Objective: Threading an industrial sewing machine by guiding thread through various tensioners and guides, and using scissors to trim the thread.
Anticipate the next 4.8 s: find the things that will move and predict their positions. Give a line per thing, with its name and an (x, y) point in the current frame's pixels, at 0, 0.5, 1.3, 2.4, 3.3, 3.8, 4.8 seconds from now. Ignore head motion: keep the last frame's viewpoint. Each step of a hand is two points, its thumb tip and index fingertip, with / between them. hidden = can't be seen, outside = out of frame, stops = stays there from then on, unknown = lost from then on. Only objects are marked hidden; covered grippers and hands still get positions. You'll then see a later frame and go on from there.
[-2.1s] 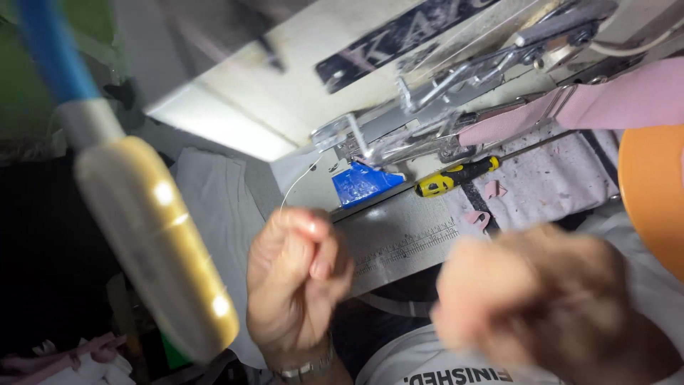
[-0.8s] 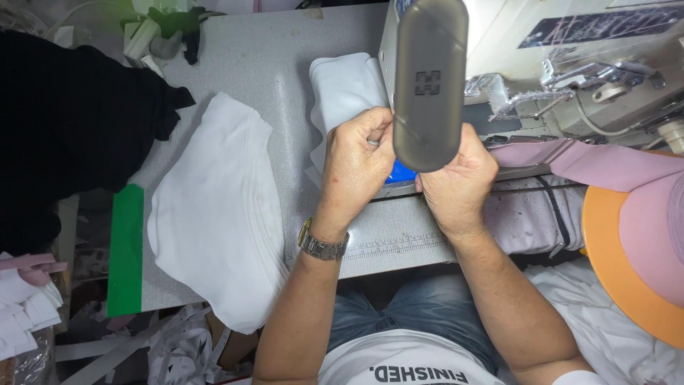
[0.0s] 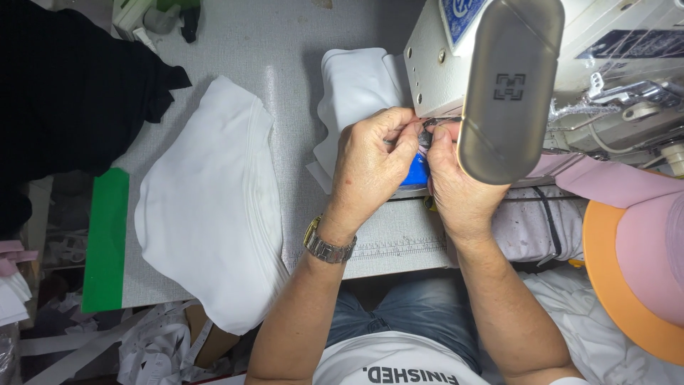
left hand: (411, 130)/(423, 121) (411, 132)/(423, 123) (408, 131)/(421, 122) (410, 132)/(421, 123) (413, 128)/(423, 121) (414, 130)/(423, 123) (418, 144)/(418, 153)
right hand: (443, 125)/(437, 124) (440, 132)/(442, 128) (442, 132)/(445, 129) (444, 135)/(445, 133) (437, 126)/(434, 129) (433, 130)/(431, 131) (433, 143)/(443, 141)

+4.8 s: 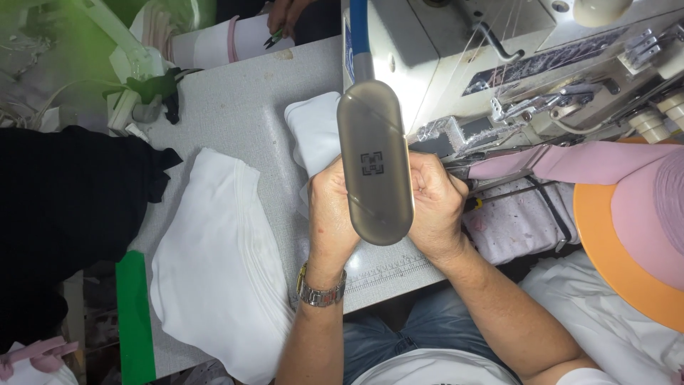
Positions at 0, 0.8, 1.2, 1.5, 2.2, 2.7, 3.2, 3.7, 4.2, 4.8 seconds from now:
thin sewing thread: hidden (392, 156) (392, 172) (383, 179) (398, 157) (408, 141) hidden hidden hidden hidden
left hand: (378, 177)/(377, 187) (399, 158)/(387, 158) (385, 162)/(384, 162) (377, 180)/(375, 168) (390, 156)/(391, 174) (393, 149)/(391, 140) (388, 153)/(382, 144) (397, 176)/(389, 176) (391, 166)/(387, 182) (382, 173)/(382, 189)
right hand: (395, 171)/(402, 168) (417, 271)/(418, 278) (470, 215)/(468, 213) (478, 185)/(476, 179) (448, 164)/(447, 167) (428, 148)/(427, 144) (409, 155)/(406, 154) (407, 155)/(404, 156) (403, 159)/(399, 156) (406, 154)/(400, 156)

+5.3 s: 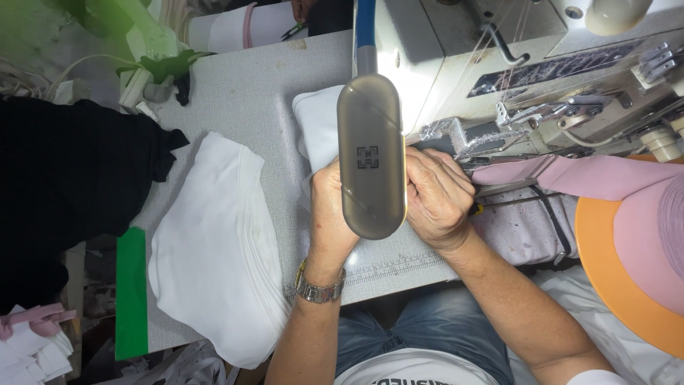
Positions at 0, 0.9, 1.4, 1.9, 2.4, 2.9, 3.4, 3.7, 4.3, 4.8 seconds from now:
left hand: (380, 174)/(376, 190) (391, 161)/(391, 151) (392, 162)/(389, 150) (391, 162)/(388, 157) (384, 158)/(389, 150) (379, 160)/(382, 149) (377, 158)/(386, 152) (369, 157)/(377, 155) (369, 158)/(376, 159) (370, 157)/(379, 151)
right hand: (402, 160)/(396, 160) (397, 169)/(401, 172) (391, 167)/(399, 173) (398, 163)/(405, 167) (396, 173)/(406, 179) (394, 154)/(395, 155) (399, 158)/(404, 149) stops

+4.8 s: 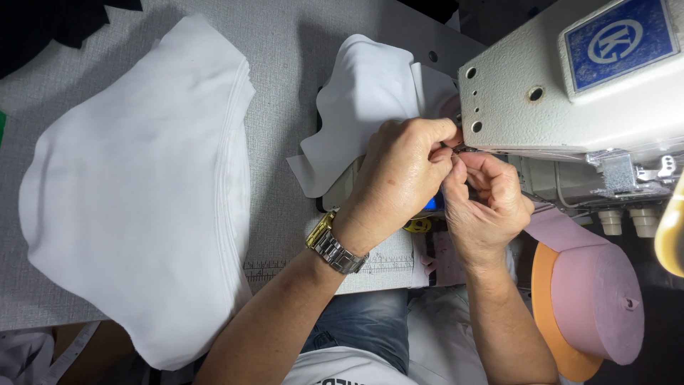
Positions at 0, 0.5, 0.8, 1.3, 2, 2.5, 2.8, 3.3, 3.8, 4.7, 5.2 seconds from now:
thin sewing thread: (455, 152) (455, 154) (455, 150) (454, 153) (461, 154) (455, 154) (459, 154) (466, 154) (465, 156) (464, 152) (504, 173)
left hand: (439, 151)/(454, 149) (435, 144)/(439, 152) (436, 154)/(451, 150) (437, 152)/(447, 152) (457, 153)/(458, 154) (446, 155)/(453, 155) (448, 156)/(458, 154) (457, 154)/(464, 156) (451, 153)/(461, 155) (448, 149)/(459, 157) (447, 182)/(457, 185)
right hand: (463, 160)/(470, 158) (462, 163)/(470, 158) (461, 160)/(468, 155) (461, 164)/(468, 156) (457, 177)/(473, 157) (463, 166)/(469, 159) (462, 168)/(467, 159) (460, 176)/(475, 160) (457, 177)/(486, 159) (466, 160)/(464, 161) (496, 201)/(480, 196)

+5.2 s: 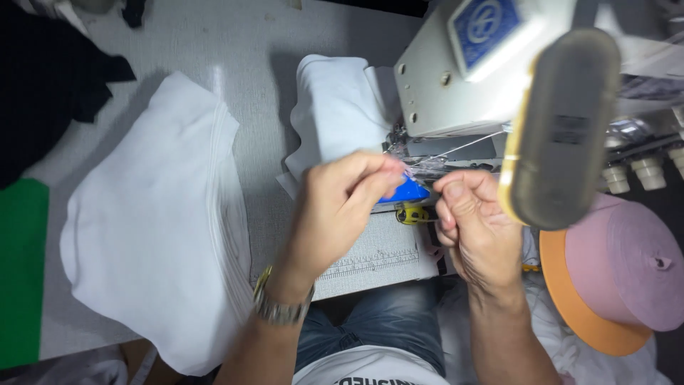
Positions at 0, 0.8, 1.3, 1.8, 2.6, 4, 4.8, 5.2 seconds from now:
scissors with green and black handles: hidden hidden hidden hidden (452, 358) (350, 252) (298, 248) (298, 248)
thin sewing thread: (444, 153) hidden hidden hidden (409, 240) (396, 254) (447, 182) (404, 195)
left hand: (392, 171)/(404, 172) (503, 326)/(486, 323) (407, 271)/(408, 275) (385, 255)/(370, 265) (403, 243)/(398, 250) (391, 247)/(392, 252) (458, 202)/(453, 205) (400, 206)/(396, 193)
right hand: (455, 179)/(441, 178) (466, 320)/(443, 308) unknown

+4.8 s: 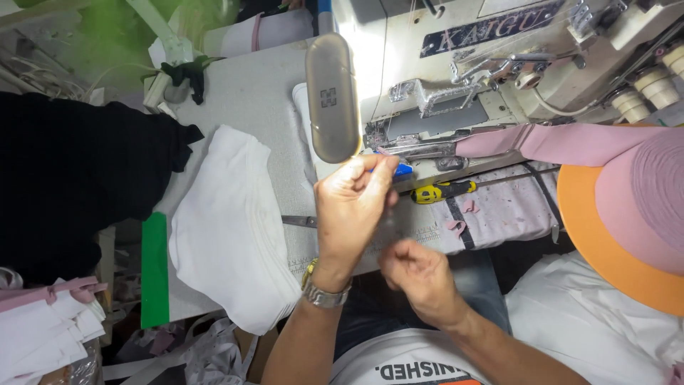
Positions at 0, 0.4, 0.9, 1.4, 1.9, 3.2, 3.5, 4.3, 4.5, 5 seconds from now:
thin sewing thread: (379, 150) (349, 168) (383, 164) (380, 163) (368, 150) (368, 130) (368, 130) (376, 129) stops
left hand: (392, 164)/(392, 167) (343, 176)/(346, 168) (378, 197)/(371, 166) (371, 167)/(372, 155) (345, 143)/(352, 143) (348, 138)/(357, 130) (349, 138)/(358, 131) (363, 140)/(366, 133) (359, 143)/(365, 136) (362, 136)/(365, 136)
right hand: (384, 264)/(384, 268) (423, 203)/(417, 205) (388, 166)/(389, 162) (383, 167)/(384, 165) (397, 154)/(393, 151) (391, 132)/(389, 131) (390, 133)/(387, 133) (392, 130)/(390, 133) (386, 130)/(383, 134) (389, 136)/(388, 134)

